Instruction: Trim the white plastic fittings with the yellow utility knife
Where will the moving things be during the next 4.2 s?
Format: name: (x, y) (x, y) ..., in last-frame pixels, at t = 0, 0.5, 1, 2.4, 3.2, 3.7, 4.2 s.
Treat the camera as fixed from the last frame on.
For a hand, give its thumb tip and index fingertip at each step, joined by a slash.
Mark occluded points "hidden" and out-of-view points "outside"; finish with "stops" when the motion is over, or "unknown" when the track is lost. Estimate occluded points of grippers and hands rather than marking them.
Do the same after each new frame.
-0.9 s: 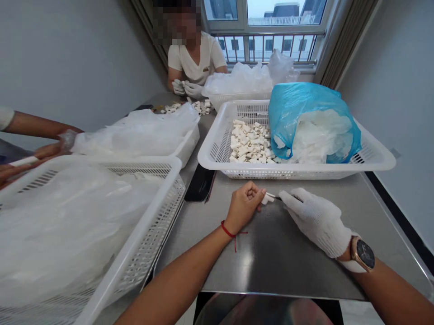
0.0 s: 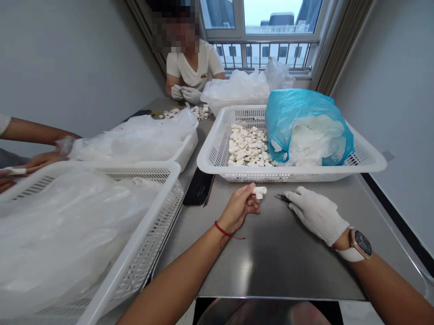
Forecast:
yellow utility knife: (283, 199) (283, 197) (327, 211) stops
white plastic fitting: (260, 191) (269, 196) (275, 200) (274, 205) (272, 197) (277, 202) (277, 204)
left hand: (258, 184)/(259, 193) (265, 192)/(267, 197) (274, 205)/(271, 202) (275, 204)/(272, 201) (272, 201)/(268, 196) (278, 208)/(274, 205) (274, 210)/(278, 207)
right hand: (292, 203)/(287, 197) (290, 196)/(287, 189) (282, 204)/(283, 210) (278, 212)/(276, 212) (286, 202)/(285, 198) (283, 204)/(285, 211) (279, 205)/(278, 205)

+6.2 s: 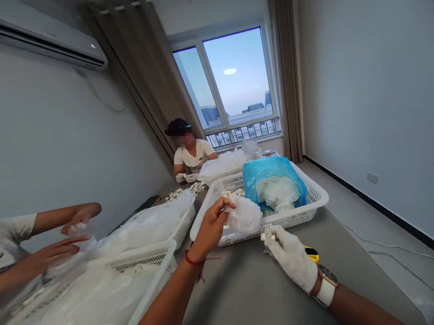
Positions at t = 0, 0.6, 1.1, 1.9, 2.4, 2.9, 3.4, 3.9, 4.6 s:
white plastic fitting: (268, 237) (261, 266) (269, 244) (254, 260) hidden hidden hidden hidden hidden
small clear plastic bag: (243, 214) (257, 269) (251, 259) (244, 263) (300, 303) outside hidden hidden hidden
left hand: (228, 214)/(233, 210) (243, 268)/(251, 252) (229, 277)/(228, 256) (217, 285)/(210, 269) (271, 317)/(262, 308) outside outside (218, 220)/(222, 215) (239, 225)/(238, 221)
right hand: (268, 237)/(267, 237) (262, 271)/(257, 267) (269, 246)/(267, 245) (273, 258)/(263, 246) (351, 316)/(337, 308) outside (387, 279)/(377, 264) (266, 256)/(263, 257) (267, 273)/(266, 266)

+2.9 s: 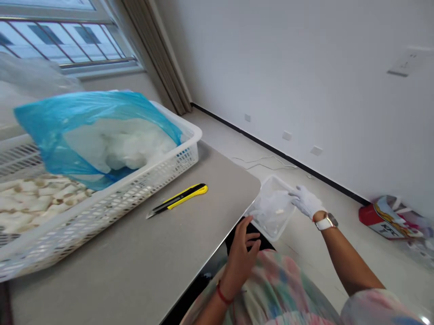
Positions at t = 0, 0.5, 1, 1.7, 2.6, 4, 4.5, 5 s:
white plastic fitting: hidden hidden hidden hidden (86, 231) (117, 244) (116, 246) (121, 242)
left hand: (257, 241)/(253, 219) (210, 273)/(216, 256) outside (70, 227)/(68, 222) (71, 252)/(56, 261) (126, 244)/(120, 246) (123, 245)/(116, 247) (131, 242)/(127, 243)
right hand: (289, 195)/(287, 189) (244, 178)/(240, 173) (136, 230)/(133, 234) (145, 244)/(145, 238) (117, 236)/(105, 229) (115, 247)/(108, 245) (115, 249)/(107, 247) (121, 246)/(108, 243)

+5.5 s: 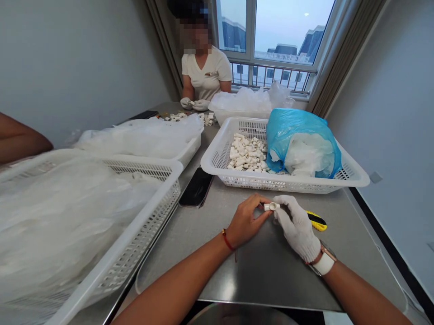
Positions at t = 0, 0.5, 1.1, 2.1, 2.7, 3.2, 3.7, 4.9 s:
yellow utility knife: (314, 219) (314, 219) (314, 219) (314, 219) (288, 209) (277, 204) (274, 199) (271, 204)
white plastic fitting: (271, 207) (271, 207) (269, 206) (272, 207) (259, 197) (255, 194) stops
left hand: (272, 211)/(271, 208) (270, 211)/(272, 207) (269, 211)/(271, 206) (275, 213)/(273, 206) (262, 200)/(261, 196) (254, 196)/(254, 193) stops
right hand: (277, 210)/(274, 204) (277, 210)/(273, 205) (276, 210)/(272, 206) (275, 214)/(267, 209) (288, 213)/(289, 208) (281, 210)/(278, 205) (291, 208)/(277, 198) (283, 210)/(274, 200)

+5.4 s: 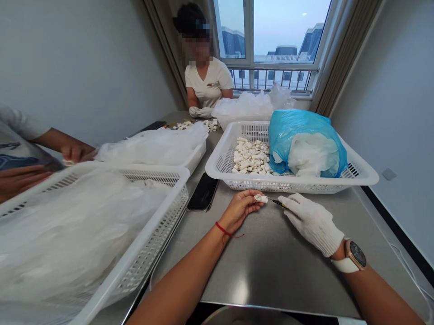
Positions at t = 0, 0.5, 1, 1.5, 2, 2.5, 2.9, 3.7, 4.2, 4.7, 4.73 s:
yellow utility knife: (279, 204) (275, 207) (277, 203) (276, 205) (279, 203) (277, 203) (281, 207) (283, 215) (300, 233) (286, 204) (281, 202)
right hand: (287, 212)/(279, 201) (290, 213)/(278, 204) (287, 211)/(278, 202) (286, 212)/(277, 201) (285, 212)/(278, 200) (286, 212)/(278, 201) (286, 214)/(279, 203) (283, 219)/(274, 208) (284, 219)/(278, 219) (287, 210)/(279, 199) (287, 210)/(279, 200)

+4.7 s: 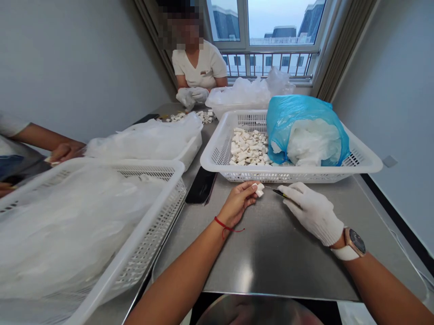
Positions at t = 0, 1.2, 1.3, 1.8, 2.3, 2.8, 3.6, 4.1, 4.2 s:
yellow utility knife: (281, 193) (269, 196) (271, 195) (275, 195) (274, 198) (277, 194) (295, 213) (297, 210) (288, 198)
right hand: (288, 200)/(279, 190) (286, 203)/(276, 196) (286, 203)/(276, 196) (289, 203)/(277, 194) (284, 205)/(276, 195) (285, 203)/(277, 192) (285, 208)/(277, 202) (287, 204)/(278, 194) (287, 203)/(278, 193)

